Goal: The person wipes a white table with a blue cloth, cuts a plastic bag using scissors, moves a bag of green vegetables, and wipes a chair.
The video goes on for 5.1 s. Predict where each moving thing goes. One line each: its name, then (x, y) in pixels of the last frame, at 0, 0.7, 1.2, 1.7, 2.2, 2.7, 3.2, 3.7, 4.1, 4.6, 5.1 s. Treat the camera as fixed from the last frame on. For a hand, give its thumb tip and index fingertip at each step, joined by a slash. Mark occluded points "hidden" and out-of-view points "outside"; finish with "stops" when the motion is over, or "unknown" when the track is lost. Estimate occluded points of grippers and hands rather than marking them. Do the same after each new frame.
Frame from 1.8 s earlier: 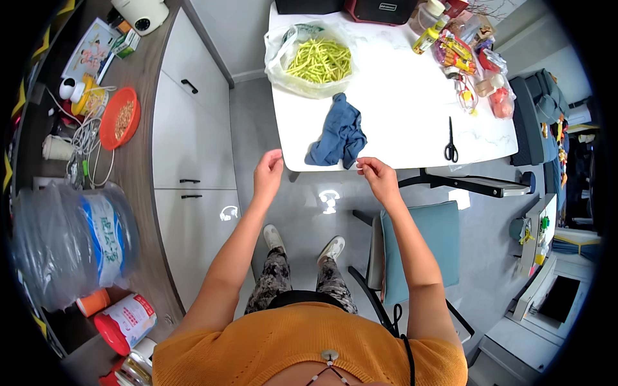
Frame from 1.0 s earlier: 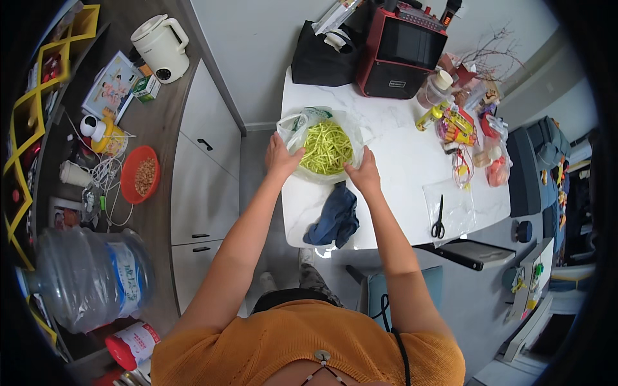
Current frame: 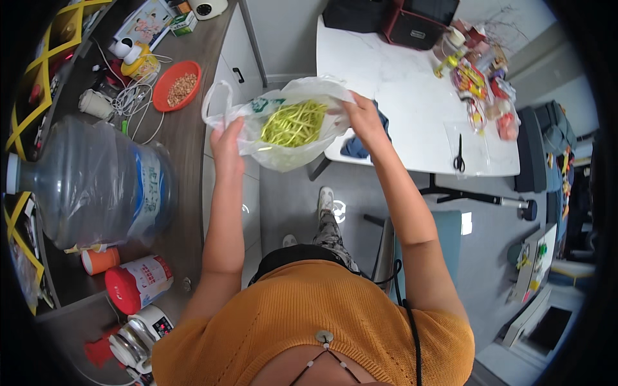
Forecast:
white plastic bag of green beans: (288, 124) (319, 225) (327, 208) (326, 202) stops
left hand: (240, 118)/(239, 110) (291, 219)/(291, 216) (310, 206)/(307, 203) (309, 204)/(308, 200) (312, 202)/(311, 192) (313, 192)/(321, 184) (321, 189)/(327, 183) (321, 189)/(327, 183) (322, 191)/(327, 185) (318, 191)/(323, 185) (312, 182)/(314, 178)
right hand: (342, 97)/(333, 95) (351, 221)/(348, 221) (350, 213)/(349, 212) (343, 216)/(345, 214) (330, 211)/(325, 204) (346, 203)/(342, 196) (353, 189)/(353, 188) (355, 185)/(356, 185) (349, 181)/(351, 180) (337, 189)/(337, 189) (331, 181)/(330, 181)

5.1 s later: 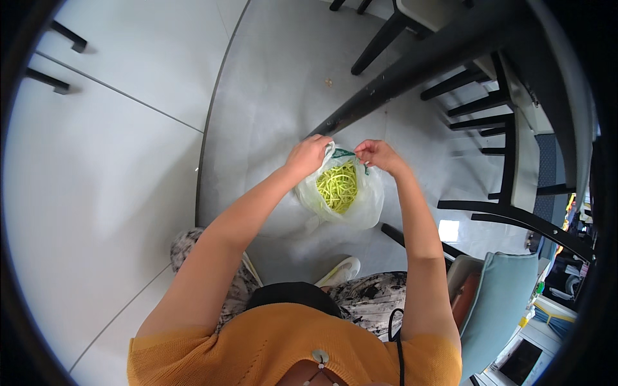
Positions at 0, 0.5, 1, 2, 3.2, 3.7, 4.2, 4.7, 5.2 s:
left hand: (324, 147)/(331, 140) (329, 139)/(329, 120) (280, 136)/(277, 118) (282, 143)/(270, 116) unknown
right hand: (359, 154)/(357, 152) (367, 146)/(366, 139) (350, 124)/(349, 118) (360, 105)/(360, 101) (338, 83)/(338, 80) (333, 95)/(334, 93) (349, 116)/(350, 117) (358, 158)/(353, 156) (339, 119)/(342, 115)

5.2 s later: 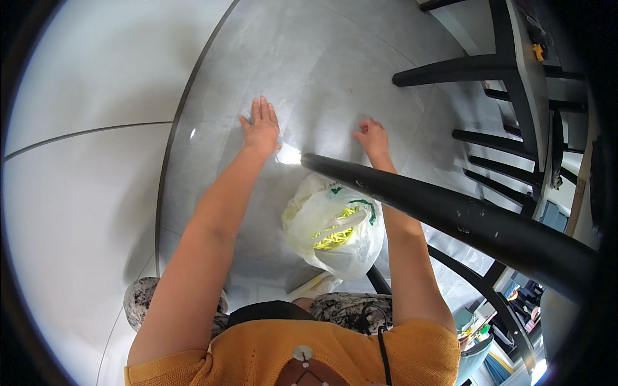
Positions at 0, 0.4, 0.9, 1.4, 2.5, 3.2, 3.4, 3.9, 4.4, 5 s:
right hand: (357, 132)/(363, 128) (359, 124)/(361, 121) (353, 93)/(356, 90) (355, 110)/(357, 110) (373, 208)/(373, 206) (316, 110)/(310, 89) (314, 108)/(308, 87) (362, 112)/(364, 94) (346, 130)/(349, 109) (356, 149)/(355, 139)

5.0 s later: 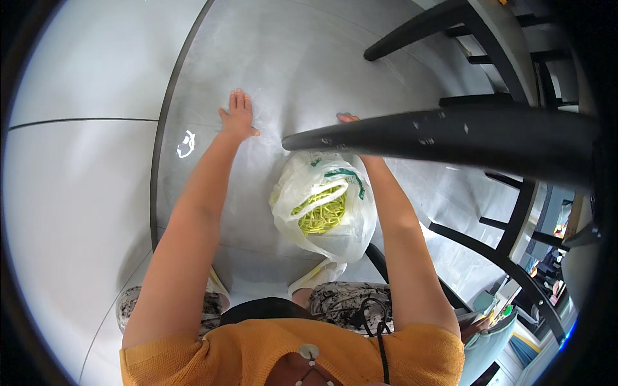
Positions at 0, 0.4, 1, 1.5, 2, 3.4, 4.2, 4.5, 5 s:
white plastic bag of green beans: (323, 206) (323, 206) (323, 206) (330, 212) (325, 205) (305, 252) (286, 345) hidden hidden
left hand: (255, 134)/(248, 95) (248, 165)/(245, 131) (256, 177)/(252, 156) (324, 210)/(338, 201) (303, 185)/(330, 171) (268, 250)/(268, 235) outside/(160, 370) unknown
right hand: (344, 128)/(342, 119) (331, 125)/(335, 112) (357, 133)/(355, 131) (355, 200)/(350, 199) (376, 192)/(375, 183) (357, 279)/(362, 275) outside/(424, 373) unknown

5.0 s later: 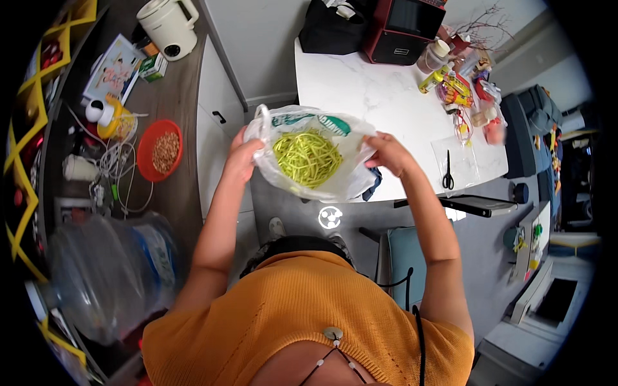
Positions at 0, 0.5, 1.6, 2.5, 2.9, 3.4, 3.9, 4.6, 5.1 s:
white plastic bag of green beans: (311, 154) (326, 99) (346, 72) (349, 78) (348, 79) (344, 74) (338, 71) stops
blue cloth: (372, 183) (372, 183) (372, 183) (372, 183) (372, 183) (372, 183) (357, 170) (413, 157) (380, 124)
left hand: (261, 143)/(260, 125) (288, 84)/(287, 72) (316, 43)/(319, 39) (319, 50)/(321, 45) (317, 50)/(319, 45) (318, 45)/(319, 40) (302, 45)/(304, 44) (284, 103)/(287, 112) (283, 146)/(288, 156)
right hand: (365, 137)/(360, 140) (372, 76)/(368, 80) (387, 52)/(384, 56) (336, 90)/(329, 91) (334, 89)/(331, 93) (370, 91)/(371, 88) (347, 185)/(358, 159) (417, 160)/(427, 149) (373, 133)/(371, 120)

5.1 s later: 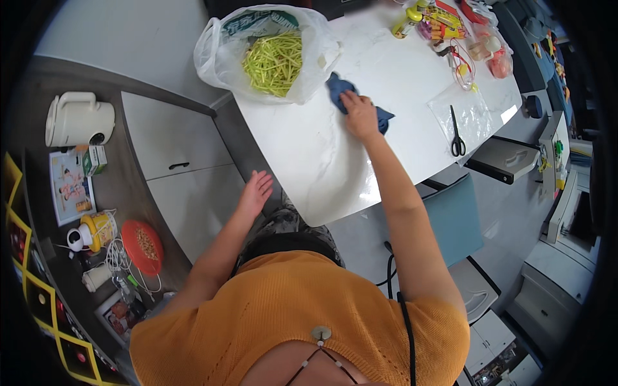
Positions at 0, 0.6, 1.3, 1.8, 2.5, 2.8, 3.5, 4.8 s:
blue cloth: (355, 102) (255, 147) (270, 156) (344, 205) (406, 171) (356, 192) (326, 245) (302, 207)
left hand: (254, 171)/(265, 173) (252, 172)/(266, 174) (265, 186)/(276, 185) (295, 211)/(306, 208) (294, 210)/(305, 205) (291, 206)/(303, 200) (289, 205)/(302, 200) (279, 227)/(291, 221)
right hand: (351, 112)/(344, 97) (296, 145)/(275, 133) (303, 150)/(284, 150) (362, 182)/(342, 184) (421, 175)/(413, 152) (375, 196)/(366, 176) (356, 226)/(338, 214) (320, 196)/(303, 198)

